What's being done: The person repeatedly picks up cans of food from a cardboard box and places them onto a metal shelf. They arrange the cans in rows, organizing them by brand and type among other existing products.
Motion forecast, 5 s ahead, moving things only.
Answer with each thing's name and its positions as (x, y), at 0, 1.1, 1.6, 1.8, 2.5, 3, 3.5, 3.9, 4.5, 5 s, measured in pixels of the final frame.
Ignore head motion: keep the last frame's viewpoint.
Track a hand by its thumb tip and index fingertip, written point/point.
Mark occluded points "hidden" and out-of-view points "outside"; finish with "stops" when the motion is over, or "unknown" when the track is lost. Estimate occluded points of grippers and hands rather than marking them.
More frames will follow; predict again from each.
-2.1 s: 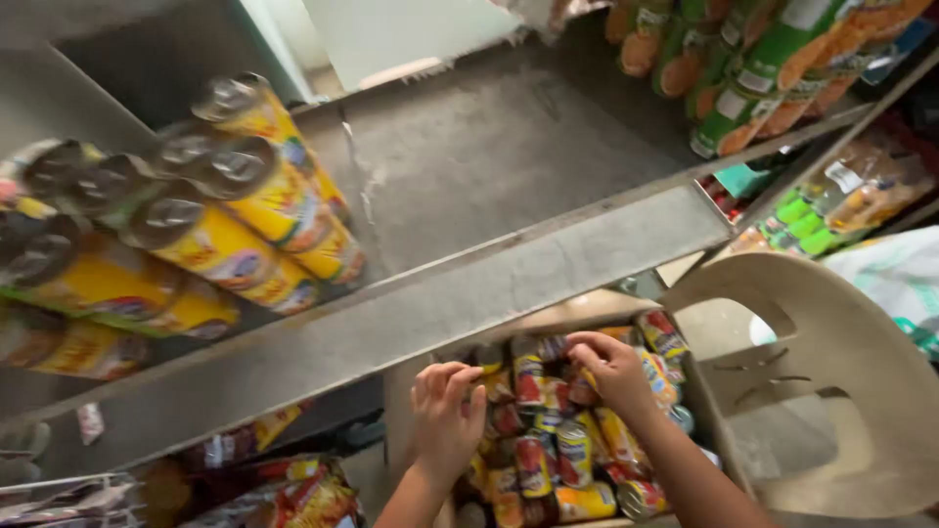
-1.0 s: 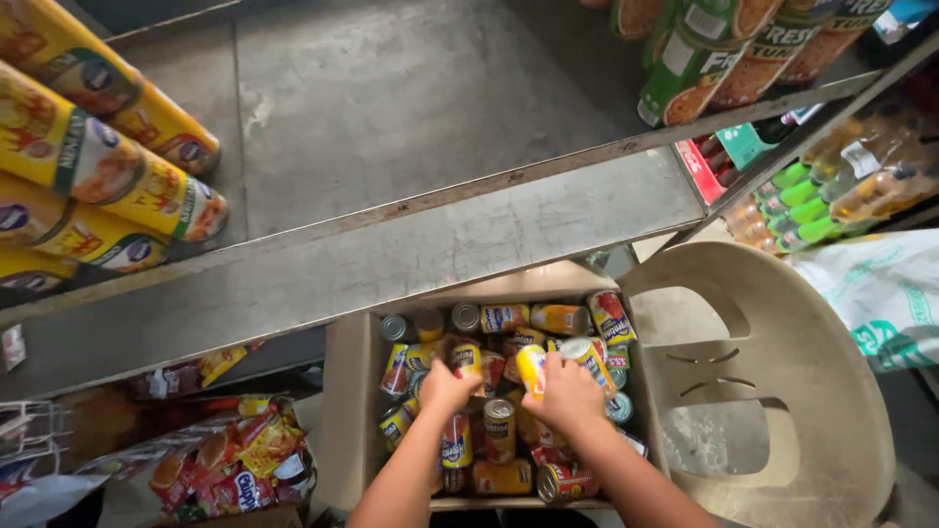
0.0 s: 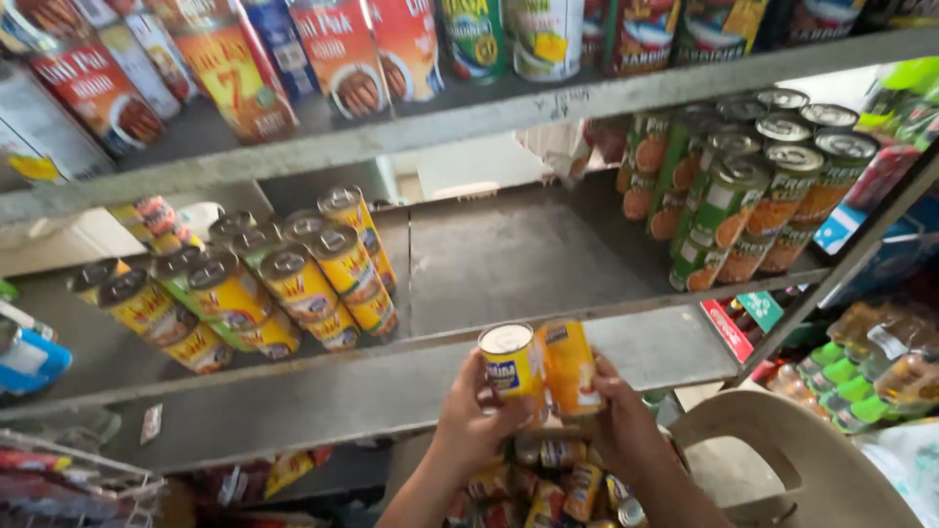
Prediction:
yellow Argentina can: (511, 367) (473, 296) (478, 299) (479, 305) (497, 303) (555, 283) (583, 247) (590, 228) (589, 211) (584, 206)
yellow Argentina can: (569, 368) (478, 231) (459, 230) (469, 236) (496, 237) (559, 212) (590, 190) (595, 171) (593, 157) (590, 152)
left hand: (528, 397)/(509, 351) (491, 313)/(476, 269) (485, 316)/(474, 266) (485, 321)/(477, 269) (512, 311)/(489, 273) (550, 289)/(539, 254) (570, 268)/(564, 234) (577, 240)/(563, 215) (582, 216)/(566, 198) (570, 211)/(565, 198)
right hand: (598, 380)/(569, 348) (462, 265)/(524, 218) (461, 273)/(492, 236) (467, 279)/(491, 252) (487, 279)/(509, 253) (546, 265)/(563, 235) (581, 260)/(601, 223) (584, 252)/(595, 229) (581, 254)/(593, 219) (580, 270)/(579, 223)

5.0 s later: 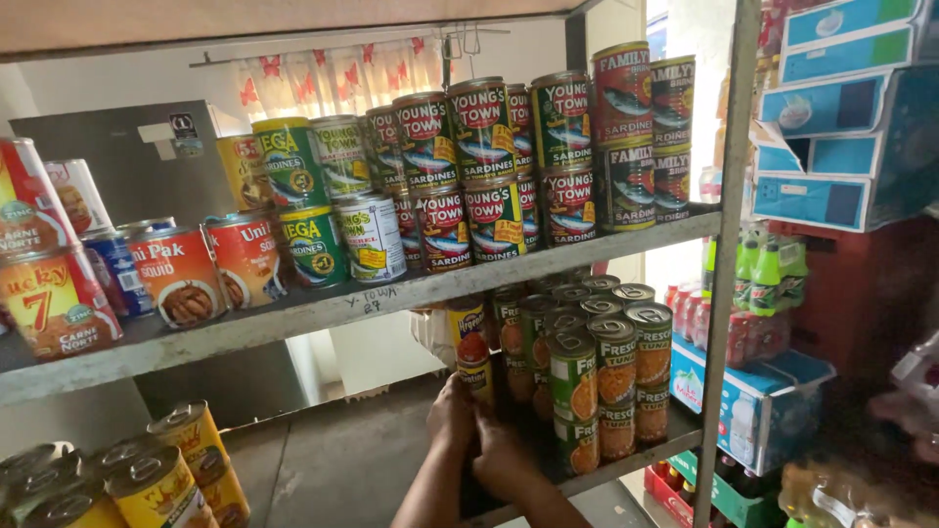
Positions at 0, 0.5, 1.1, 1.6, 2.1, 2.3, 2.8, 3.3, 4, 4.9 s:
left hand: (467, 389)/(463, 377) (467, 376)/(463, 371) (472, 386)/(462, 377) (465, 461)/(467, 447) outside outside outside outside outside outside
right hand: (483, 453)/(476, 401) (475, 434)/(475, 388) (478, 441)/(475, 393) (483, 488)/(476, 455) outside outside outside outside outside outside

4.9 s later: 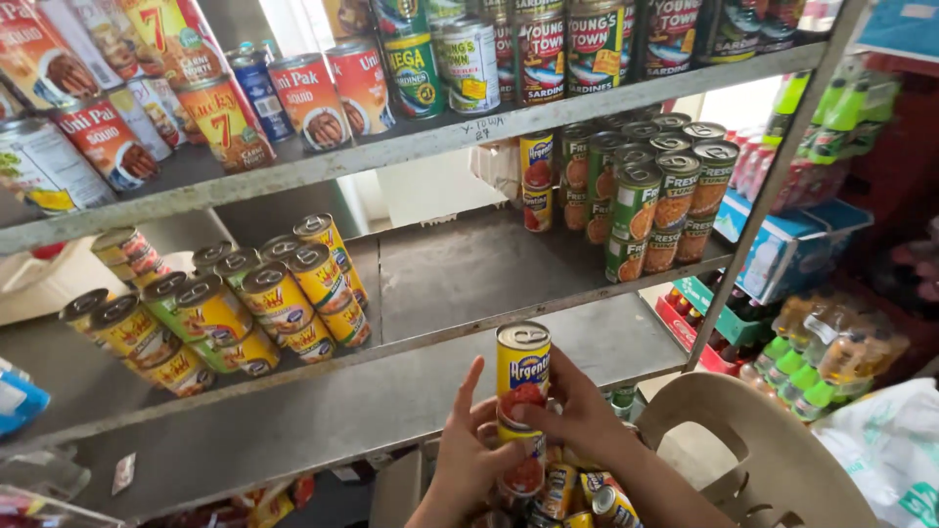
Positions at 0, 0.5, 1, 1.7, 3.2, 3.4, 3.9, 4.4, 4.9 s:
yellow Argentina can: (521, 458) (497, 349) (524, 267) (539, 260) (508, 225) (503, 219) (505, 218) (503, 208) (500, 205)
yellow Argentina can: (522, 374) (509, 281) (528, 214) (542, 204) (512, 174) (504, 173) (506, 172) (503, 170) (497, 169)
left hand: (523, 445)/(478, 361) (513, 342)/(468, 260) (526, 256)/(493, 204) (532, 250)/(517, 213) (508, 227)/(497, 210) (506, 225)/(494, 205) (505, 211)/(484, 186) (503, 202)/(486, 183) (502, 199)/(483, 178)
right hand: (519, 412)/(522, 349) (492, 331)/(517, 257) (511, 252)/(549, 183) (527, 241)/(550, 207) (505, 205)/(522, 192) (501, 203)/(519, 193) (501, 201)/(518, 194) (509, 198)/(522, 173) (509, 201)/(518, 176)

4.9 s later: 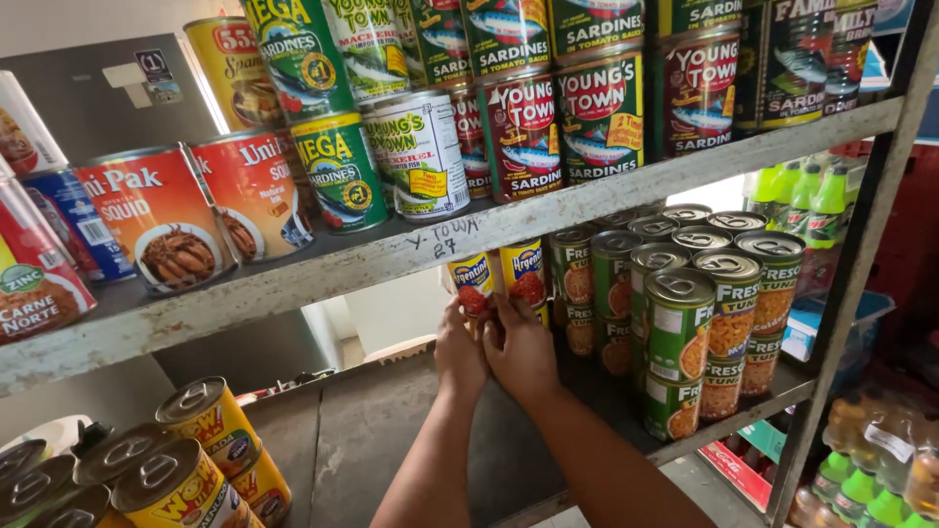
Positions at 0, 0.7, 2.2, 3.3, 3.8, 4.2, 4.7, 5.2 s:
yellow Argentina can: (478, 331) (482, 326) hidden hidden hidden (478, 361) stops
yellow Argentina can: (471, 285) (480, 282) hidden hidden hidden (471, 314) stops
yellow Argentina can: hidden hidden hidden outside outside outside outside (426, 447)
yellow Argentina can: hidden hidden outside outside outside outside outside (522, 440)
left hand: (480, 320)/(455, 296) (490, 313)/(457, 293) outside outside outside outside outside/(431, 513) (453, 499)/(445, 427)
right hand: (489, 326)/(498, 292) (495, 325)/(502, 298) outside outside outside outside outside/(570, 523) (510, 435)/(527, 392)

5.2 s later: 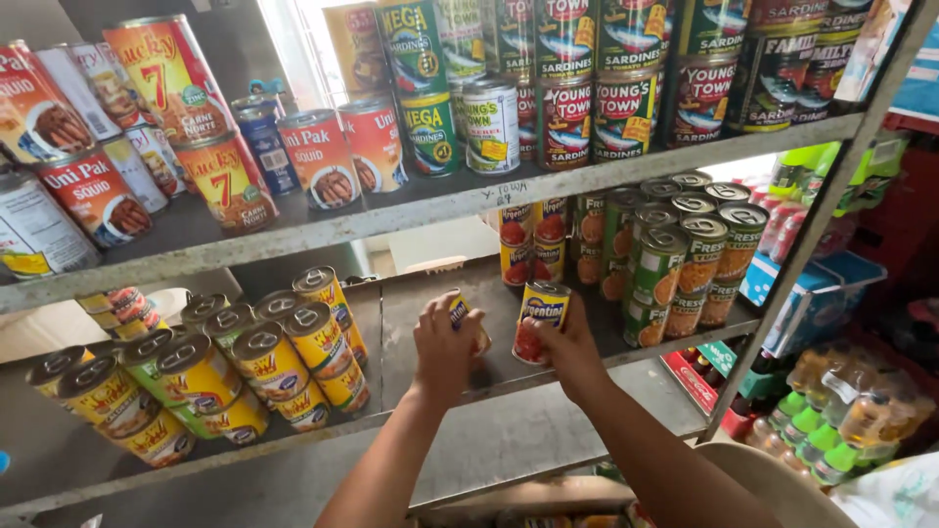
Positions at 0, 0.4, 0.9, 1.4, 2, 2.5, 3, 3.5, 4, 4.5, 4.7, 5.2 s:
yellow Argentina can: (465, 326) (474, 341) (470, 347) (474, 352) (474, 353) (473, 344) (475, 324) (474, 287) (478, 266) (483, 264) (483, 260) (480, 274)
yellow Argentina can: (540, 323) (521, 324) (494, 278) (467, 293) (469, 292) (467, 283) (470, 266) (470, 237) (474, 222) (478, 221) (477, 217) (473, 235)
left hand: (482, 365)/(481, 312) (483, 362)/(475, 315) (480, 364)/(475, 337) (491, 365)/(470, 329) (490, 358)/(468, 324) (490, 350)/(469, 322) (493, 327)/(468, 304) (490, 287)/(464, 273) (497, 265)/(468, 256) (489, 265)/(470, 253) (491, 271)/(470, 256) (493, 334)/(495, 318)
right hand: (531, 321)/(546, 293) (507, 331)/(525, 286) (492, 292)/(501, 242) (468, 309)/(473, 255) (466, 333)/(490, 277) (466, 321)/(483, 282) (472, 305)/(487, 275) (487, 291)/(500, 262) (485, 302)/(492, 280) (488, 310)/(492, 275) (492, 310)/(493, 267) (501, 334)/(500, 312)

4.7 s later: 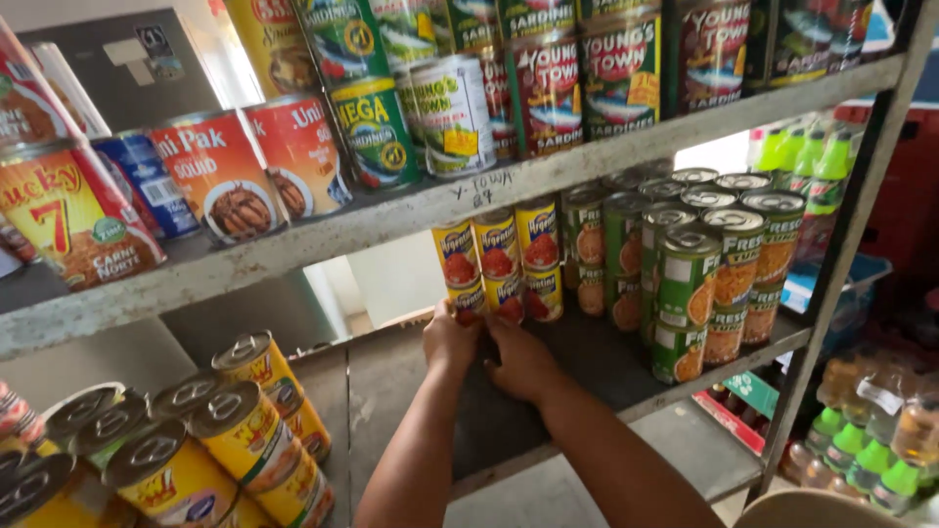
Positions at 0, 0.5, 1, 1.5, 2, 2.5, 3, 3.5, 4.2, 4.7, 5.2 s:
yellow Argentina can: hidden hidden hidden outside outside outside (509, 482) (454, 414) (453, 423) (452, 421) (445, 391)
yellow Argentina can: hidden hidden outside outside outside outside (599, 489) (488, 348) (435, 349) (438, 346) (427, 320)
left hand: (479, 317)/(452, 302) (492, 398)/(493, 376) outside outside outside outside (540, 503)/(487, 438) (471, 416)/(432, 376) (468, 425)/(434, 375) (464, 414)/(431, 370) (448, 381)/(421, 339)
right hand: (486, 364)/(482, 312) (502, 395)/(497, 367) outside outside outside outside (592, 496)/(578, 458) (475, 358)/(481, 314) (439, 395)/(452, 324) (438, 397)/(459, 332) (426, 366)/(451, 319)

